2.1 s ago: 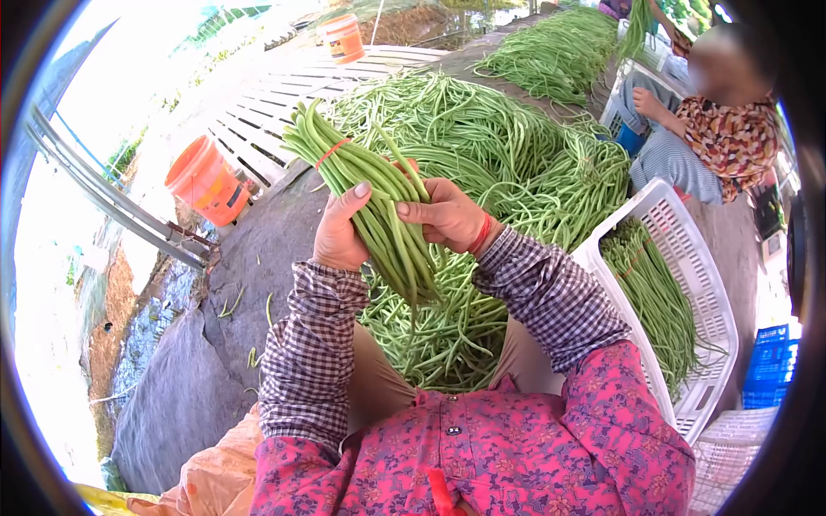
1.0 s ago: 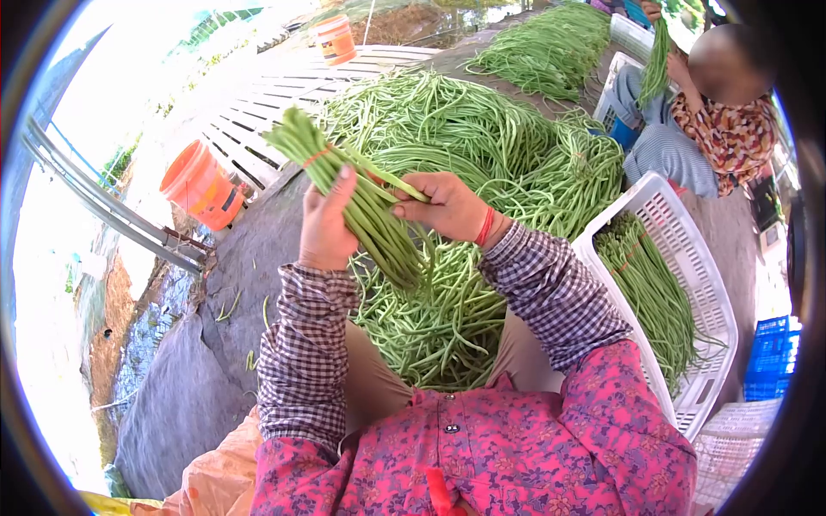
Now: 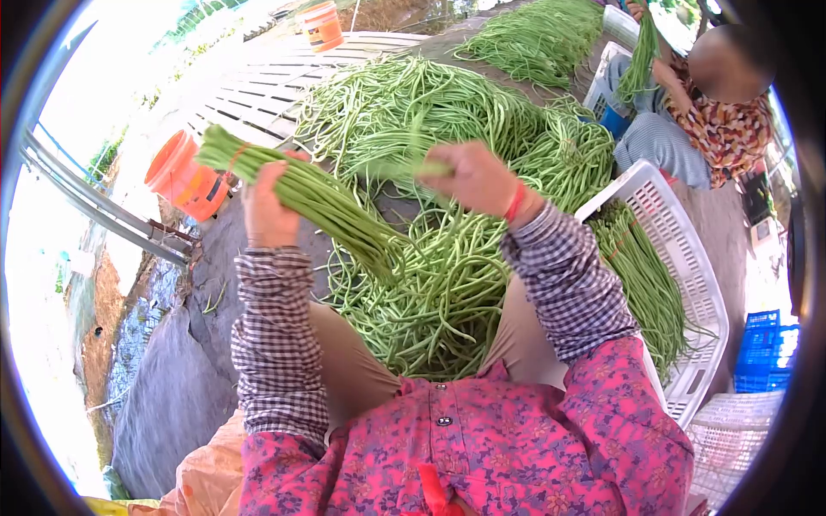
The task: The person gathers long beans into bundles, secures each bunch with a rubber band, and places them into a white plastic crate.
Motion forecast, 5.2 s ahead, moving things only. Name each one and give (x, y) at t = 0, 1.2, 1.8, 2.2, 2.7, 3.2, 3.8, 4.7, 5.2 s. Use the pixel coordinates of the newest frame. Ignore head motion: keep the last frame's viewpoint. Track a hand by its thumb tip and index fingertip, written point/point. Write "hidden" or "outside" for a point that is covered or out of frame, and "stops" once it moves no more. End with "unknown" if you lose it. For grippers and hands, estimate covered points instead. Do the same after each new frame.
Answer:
banded bundle of long beans: (307, 193) (355, 183) (356, 178) (346, 182) (343, 174) (336, 173) (327, 181) (326, 182) (408, 175)
left hand: (282, 166)/(287, 153) (335, 168)/(340, 151) (321, 201)/(346, 155) (322, 179)/(335, 127) (319, 180)/(336, 131) (325, 180)/(327, 131) (296, 163)/(299, 145) (278, 144)/(318, 125) (383, 184)/(394, 151)
right hand: (417, 179)/(423, 177) (385, 203)/(373, 181) (423, 141)/(408, 138) (424, 196)/(400, 176) (366, 226)/(370, 205) (370, 196)/(370, 203) (386, 201)/(400, 226) (421, 121)/(411, 119) (393, 137)/(391, 118)

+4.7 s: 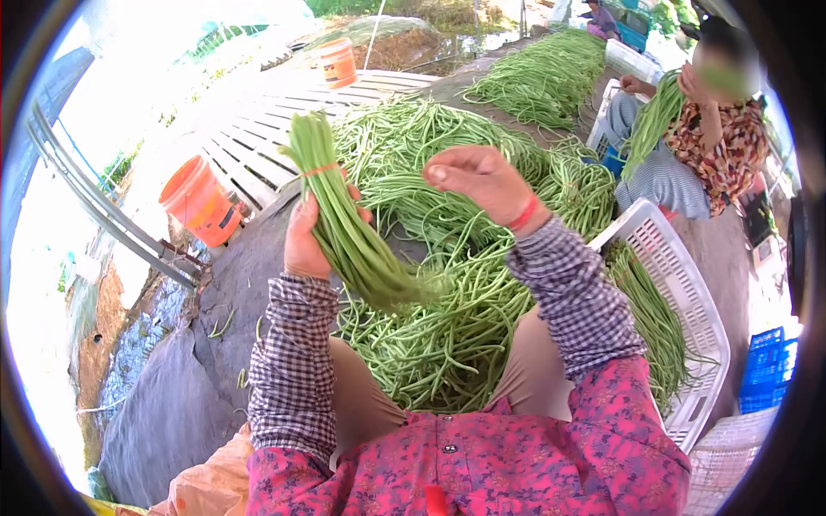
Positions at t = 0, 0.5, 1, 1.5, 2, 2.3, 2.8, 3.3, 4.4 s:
banded bundle of long beans: (346, 226) (422, 224) (434, 233) (427, 237) (418, 251) (417, 258) (427, 271) (436, 263) (407, 136)
left hand: (303, 187)/(340, 172) (398, 231)/(408, 200) (418, 232)/(418, 227) (407, 232)/(399, 219) (382, 208)/(381, 224) (361, 213)/(358, 191) (377, 220)/(383, 202) (343, 196)/(350, 199) (360, 190)/(360, 171)
right hand: (434, 175)/(425, 171) (410, 190)/(408, 171) (446, 197)/(405, 155) (432, 208)/(397, 173) (402, 252)/(381, 218) (394, 246)/(386, 201) (408, 248)/(402, 203) (402, 237)/(403, 197) (371, 63)/(402, 32)

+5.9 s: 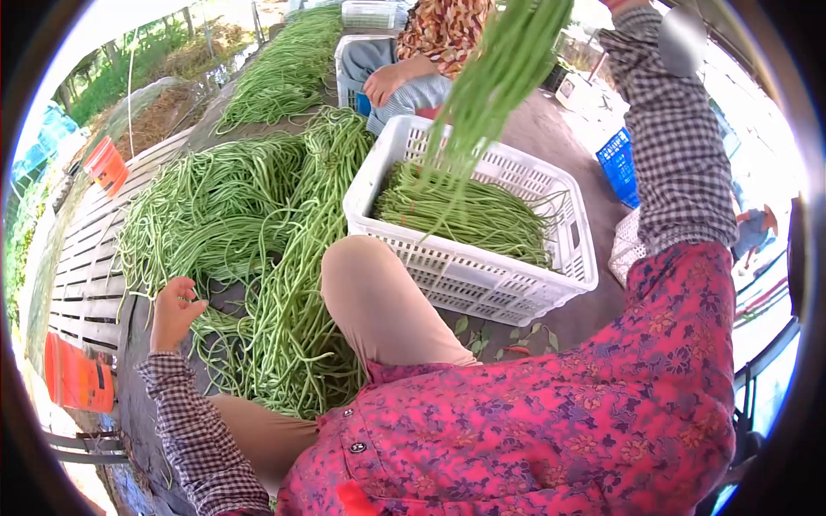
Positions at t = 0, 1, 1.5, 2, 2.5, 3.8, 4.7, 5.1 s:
banded bundle of long beans: (501, 71) (472, 175) (464, 177) (477, 187) (485, 186) (460, 175) stops
banded bundle of long beans: (213, 245) (213, 245) (213, 245) (213, 245) (208, 246) (202, 240) (179, 264) (177, 284)
left hand: (203, 306)/(192, 287) (218, 324)/(210, 309) (222, 307)/(218, 299) (227, 284)/(225, 280) (246, 239)/(252, 229) (227, 262)/(173, 215) (164, 251)/(153, 225) (150, 264)/(144, 246)
right hand: outside (413, 163)/(417, 144) (454, 160)/(460, 155) (484, 184)/(498, 177) (480, 187)/(494, 176) (147, 239)/(146, 208) (179, 263)/(176, 252) (173, 283)/(173, 275)

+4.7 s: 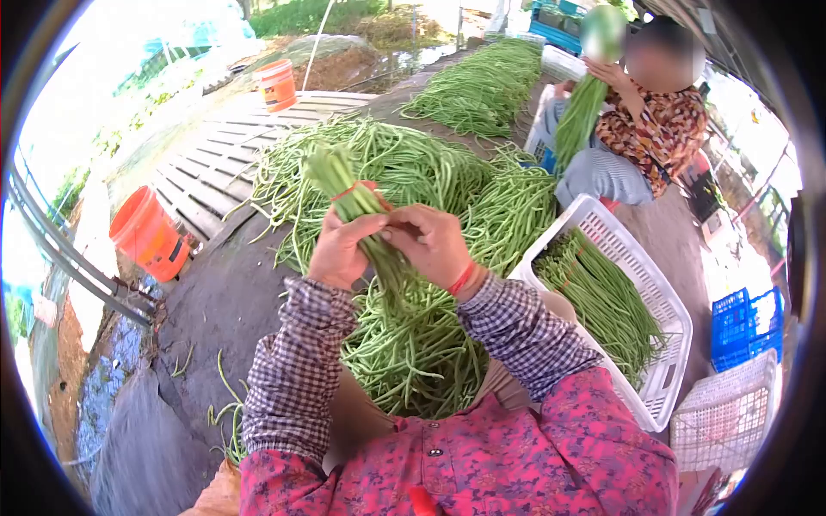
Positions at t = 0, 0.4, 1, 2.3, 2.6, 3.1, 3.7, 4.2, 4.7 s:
banded bundle of long beans: (368, 230) (353, 245) (319, 239) (343, 237) (369, 244) (376, 250) (377, 253) (376, 257) (371, 273)
pair of loose long beans: hidden hidden (440, 285) (420, 281) (421, 211) (400, 214) (403, 204) (420, 203) (452, 184)
left hand: (381, 218)/(373, 184) (361, 221)/(356, 199) (286, 206)/(284, 185) (327, 222)/(323, 187) (369, 240)/(367, 201) (383, 239)/(374, 202) (386, 235)/(379, 204) (392, 265)/(387, 221) (377, 278)/(389, 242)
right hand: (385, 236)/(387, 224) (368, 250)/(371, 242) (432, 278)/(429, 279) (413, 292)/(420, 296) (398, 194)/(392, 198) (366, 213)/(367, 181) (368, 216)/(383, 199) (382, 205)/(388, 206) (433, 151)/(441, 164)

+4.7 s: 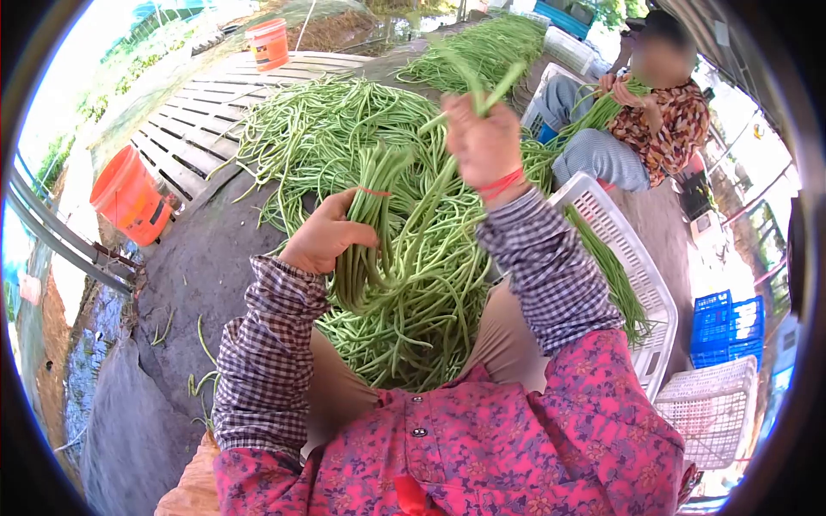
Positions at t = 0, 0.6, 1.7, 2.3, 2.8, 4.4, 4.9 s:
banded bundle of long beans: (364, 232) (277, 177) (248, 216) (304, 201) (357, 204) (414, 200) hidden
pair of loose long beans: (465, 139) (518, 117) (616, 94) hidden hidden hidden hidden
left hand: (374, 236)/(387, 199) (219, 139)/(256, 114) (175, 178)/(206, 154) (247, 157)/(299, 124) (362, 184)/(358, 169) (426, 214)/(418, 196) (444, 221)/(433, 196)
right hand: (448, 102)/(454, 118) (502, 124)/(500, 118) (615, 57)/(618, 57) (372, 242)/(362, 197) (362, 222)/(362, 195) (406, 243)/(413, 210) (412, 203)/(436, 178)

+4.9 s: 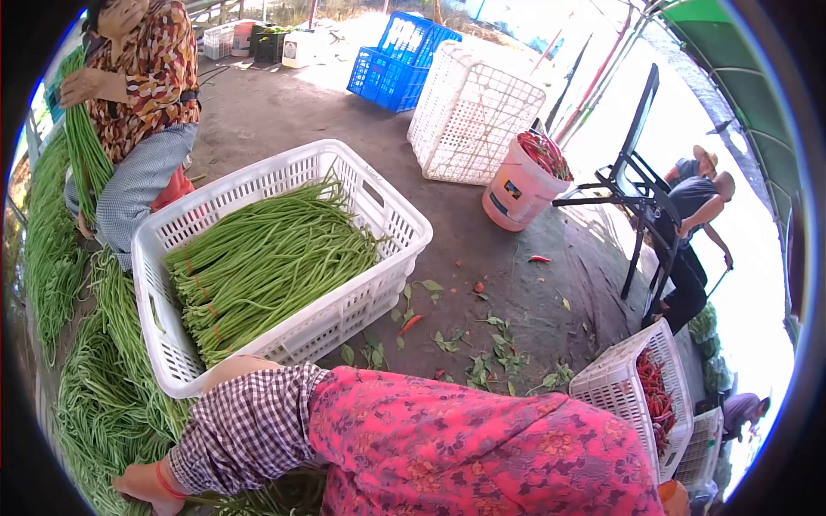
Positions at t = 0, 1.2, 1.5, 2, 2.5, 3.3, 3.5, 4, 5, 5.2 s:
right hand: outside/(133, 493) outside outside unknown

